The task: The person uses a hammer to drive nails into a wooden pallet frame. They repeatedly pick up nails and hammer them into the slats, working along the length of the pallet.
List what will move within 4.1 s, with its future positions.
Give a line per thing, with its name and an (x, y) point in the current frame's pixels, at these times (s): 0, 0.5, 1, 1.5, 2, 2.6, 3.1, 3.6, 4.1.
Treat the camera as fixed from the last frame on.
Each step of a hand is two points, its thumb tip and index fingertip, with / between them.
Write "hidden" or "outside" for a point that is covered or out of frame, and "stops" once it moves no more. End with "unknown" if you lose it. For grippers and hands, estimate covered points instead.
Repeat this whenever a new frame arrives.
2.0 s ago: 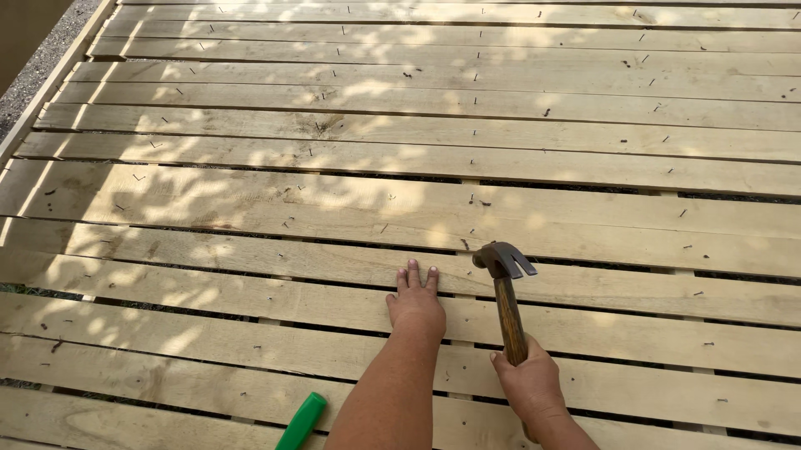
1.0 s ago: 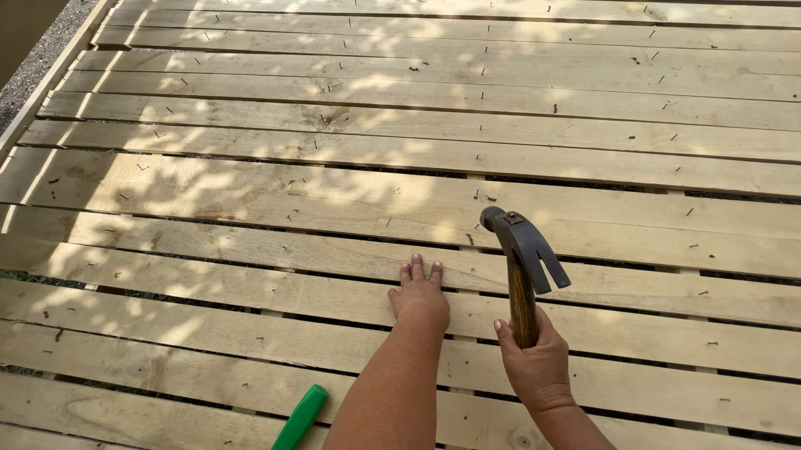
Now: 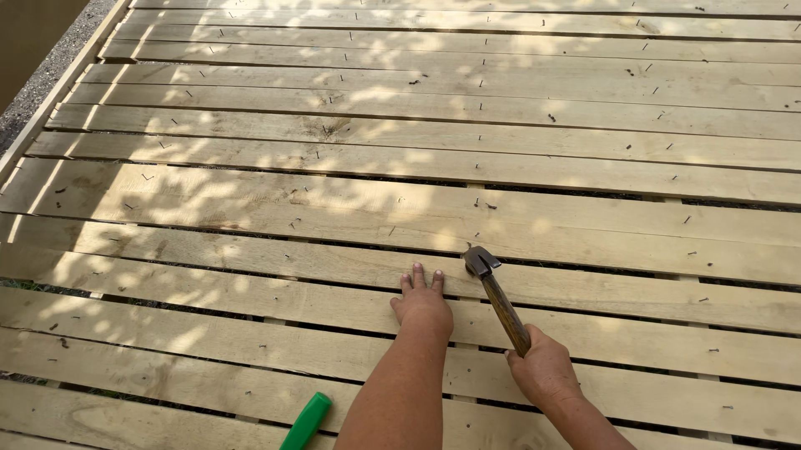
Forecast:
claw hammer with wooden handle: (502, 307) (500, 326) (490, 320) stops
left hand: (431, 317)/(437, 271) (434, 316)/(436, 272) (439, 280)/(433, 270) (428, 261)/(443, 217) (442, 265)/(457, 230) (449, 266)/(441, 223) stops
right hand: (507, 355)/(513, 352) (481, 355)/(499, 360) (511, 267)/(514, 271) (480, 246)/(494, 250) (479, 248)/(486, 263) (479, 250)/(490, 262) (478, 247)/(486, 261) (479, 248)/(486, 261) (481, 251)/(488, 268)

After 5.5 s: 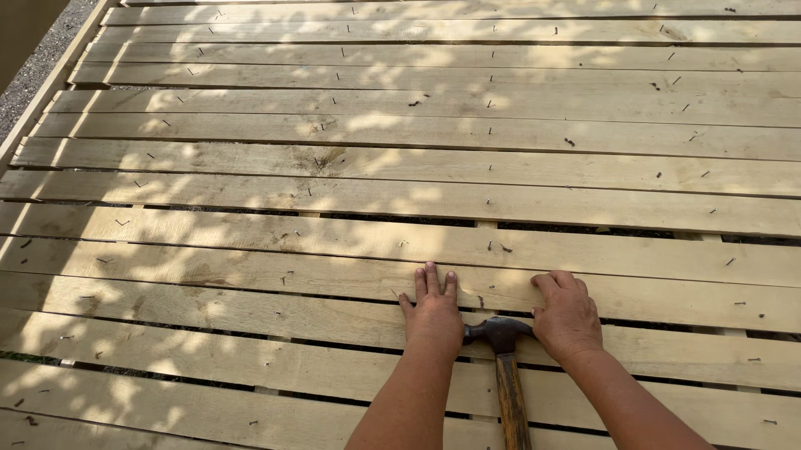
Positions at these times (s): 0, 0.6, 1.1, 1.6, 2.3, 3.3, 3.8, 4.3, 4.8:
claw hammer with wooden handle: (509, 391) (509, 391) (509, 391) (509, 391) (521, 393) (547, 352) (549, 350) (529, 350) (538, 348)
right hand: (533, 307)/(535, 277) (485, 292)/(500, 303) (489, 289)/(499, 302) (489, 290)/(501, 308) (504, 399)/(511, 398) (526, 360)/(531, 365) (522, 354)/(528, 355) (515, 341)/(524, 352) (517, 339)/(529, 354)

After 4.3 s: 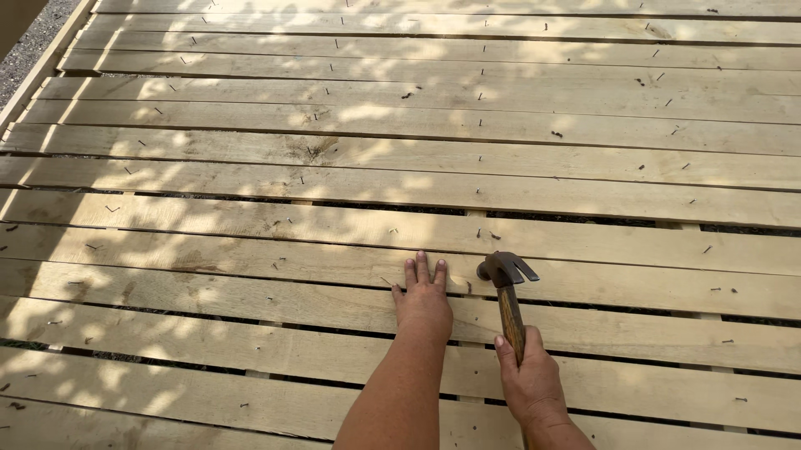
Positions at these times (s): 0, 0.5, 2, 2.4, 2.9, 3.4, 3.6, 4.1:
claw hammer with wooden handle: (512, 325) (519, 319) (522, 300) (527, 325) (525, 313) (513, 305) (534, 279) (522, 311)
left hand: (429, 304)/(442, 260) (430, 305)/(443, 258) (445, 331)/(453, 271) (441, 338)/(455, 274) (438, 338)/(452, 273) (437, 333)/(450, 275) (438, 336)/(450, 277) (440, 344)/(453, 279)
right hand: (501, 324)/(510, 335) (503, 323)/(515, 338) (508, 311)/(522, 316) (512, 332)/(527, 346) (510, 314)/(526, 331) (501, 314)/(519, 332) (514, 304)/(528, 310) (506, 329)/(520, 341)

